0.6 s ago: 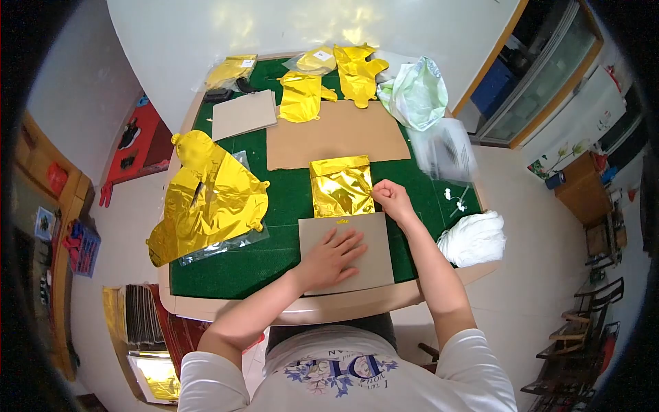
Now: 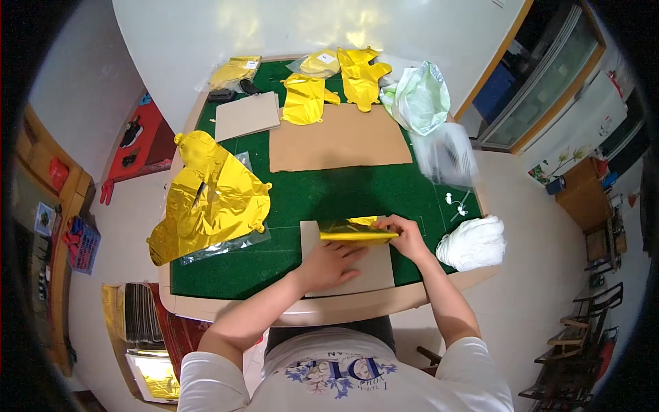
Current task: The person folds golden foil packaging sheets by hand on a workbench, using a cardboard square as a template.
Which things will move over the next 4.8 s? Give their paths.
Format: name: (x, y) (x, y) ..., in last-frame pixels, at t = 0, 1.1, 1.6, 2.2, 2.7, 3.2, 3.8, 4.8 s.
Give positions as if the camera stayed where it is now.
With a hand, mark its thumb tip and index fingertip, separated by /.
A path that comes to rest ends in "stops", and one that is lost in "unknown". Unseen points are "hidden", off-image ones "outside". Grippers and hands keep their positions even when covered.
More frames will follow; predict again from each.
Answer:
folded golden foil sheet: (356, 231) (350, 245) stops
left hand: (357, 273)/(363, 250) (346, 277)/(346, 271) (344, 285)/(346, 280) (336, 274)/(339, 242) (351, 281)/(355, 268) (357, 278)/(363, 265) (359, 282)/(367, 270) (332, 289)/(342, 274)
right hand: (382, 234)/(379, 226) (382, 238)/(380, 234) (353, 244)/(350, 220) (344, 263)/(342, 229) (354, 250)/(346, 227) (353, 254)/(344, 229) (356, 249)/(345, 228) (369, 267)/(351, 232)

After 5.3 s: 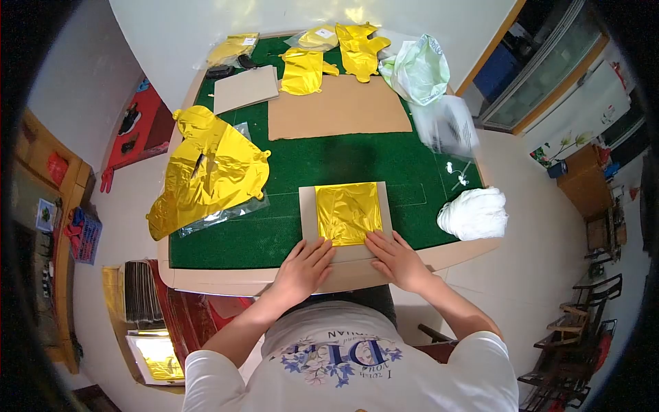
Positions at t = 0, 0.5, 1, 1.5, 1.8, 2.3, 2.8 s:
left hand: (329, 270)/(332, 251) (323, 254)/(327, 238) (351, 221)/(339, 191) (350, 223)/(338, 192) (346, 221)/(332, 192) (337, 206)/(331, 182) (341, 233)/(329, 203)
right hand: (374, 265)/(368, 240) (373, 264)/(367, 241) (374, 264)/(368, 243) (338, 201)/(338, 181) (353, 202)/(360, 179) (358, 202)/(366, 180) (358, 201)/(366, 178)

